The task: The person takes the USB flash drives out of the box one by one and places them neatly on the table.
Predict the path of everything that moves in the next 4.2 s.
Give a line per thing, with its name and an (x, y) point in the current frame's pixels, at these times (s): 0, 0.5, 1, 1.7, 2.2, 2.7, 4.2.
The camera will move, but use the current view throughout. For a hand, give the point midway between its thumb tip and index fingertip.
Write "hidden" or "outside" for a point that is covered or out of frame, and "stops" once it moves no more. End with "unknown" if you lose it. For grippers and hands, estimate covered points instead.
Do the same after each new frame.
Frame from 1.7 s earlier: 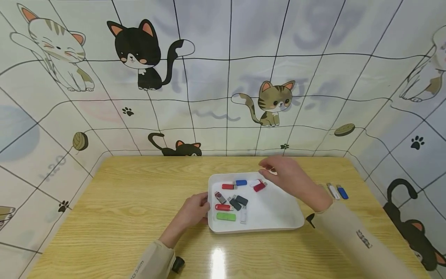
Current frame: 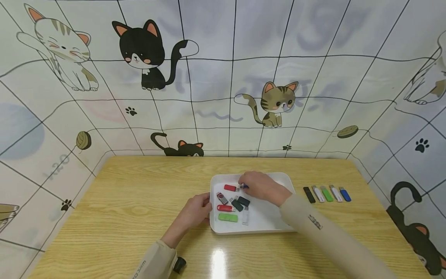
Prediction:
blue USB flash drive: (243, 186) (244, 186) (245, 186) (264, 174) (299, 176) (314, 182) (322, 215)
right hand: (244, 189) (246, 189) (246, 190) (264, 178) (297, 179) (314, 185) (319, 209)

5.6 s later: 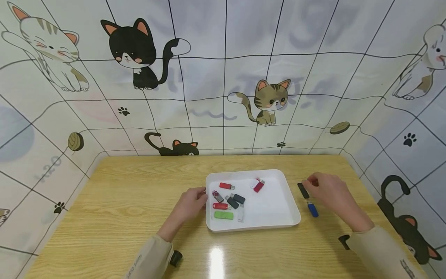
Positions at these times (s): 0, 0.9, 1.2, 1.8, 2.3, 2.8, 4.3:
dark red USB flash drive: (259, 186) (259, 186) (258, 188) (262, 192) (265, 194) (267, 194) (289, 175)
right hand: (308, 184) (266, 180) (265, 184) (264, 187) (265, 189) (265, 188) (288, 178)

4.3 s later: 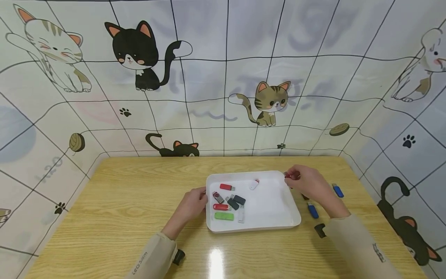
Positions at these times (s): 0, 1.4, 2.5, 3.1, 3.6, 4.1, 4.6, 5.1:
dark red USB flash drive: (289, 176) (324, 206) stops
right hand: (289, 179) (322, 202) (324, 200) (295, 179) (264, 182) (256, 185) (262, 187) (257, 188)

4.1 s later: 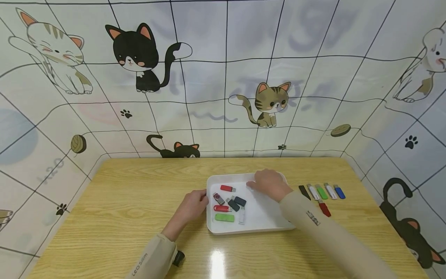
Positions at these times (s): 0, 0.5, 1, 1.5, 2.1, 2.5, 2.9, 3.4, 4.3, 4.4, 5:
white USB flash drive: (255, 186) (254, 187) (253, 188) (254, 185) (278, 179) (304, 186) (319, 196) (334, 209) stops
right hand: (257, 186) (263, 188) (258, 189) (257, 187) (281, 182) (305, 186) (320, 193) (334, 204) (333, 206) (333, 206) (328, 188)

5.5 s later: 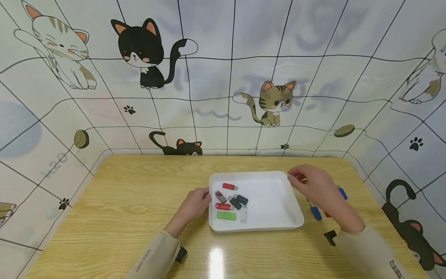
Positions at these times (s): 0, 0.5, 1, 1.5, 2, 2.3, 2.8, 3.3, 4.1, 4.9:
black USB flash drive: (242, 199) (242, 199) (242, 199) (240, 195) (241, 193) (242, 192) (249, 187) (265, 183) (303, 177) (343, 191)
right hand: (291, 177) (259, 181) (242, 194) (242, 199) (244, 197) (245, 195) (250, 191) (264, 187) (301, 178) (344, 191)

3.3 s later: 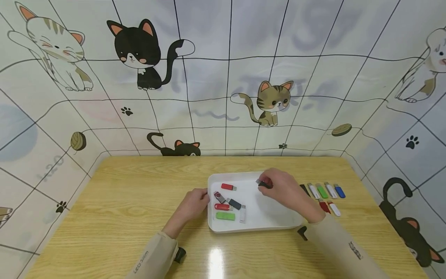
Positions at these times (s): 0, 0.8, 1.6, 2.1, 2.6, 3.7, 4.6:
black USB flash drive: (263, 184) (301, 177) (341, 191) (345, 207) (344, 209) hidden (342, 207)
right hand: (262, 188) (299, 178) (342, 191) (344, 203) (343, 204) (306, 177) (241, 191)

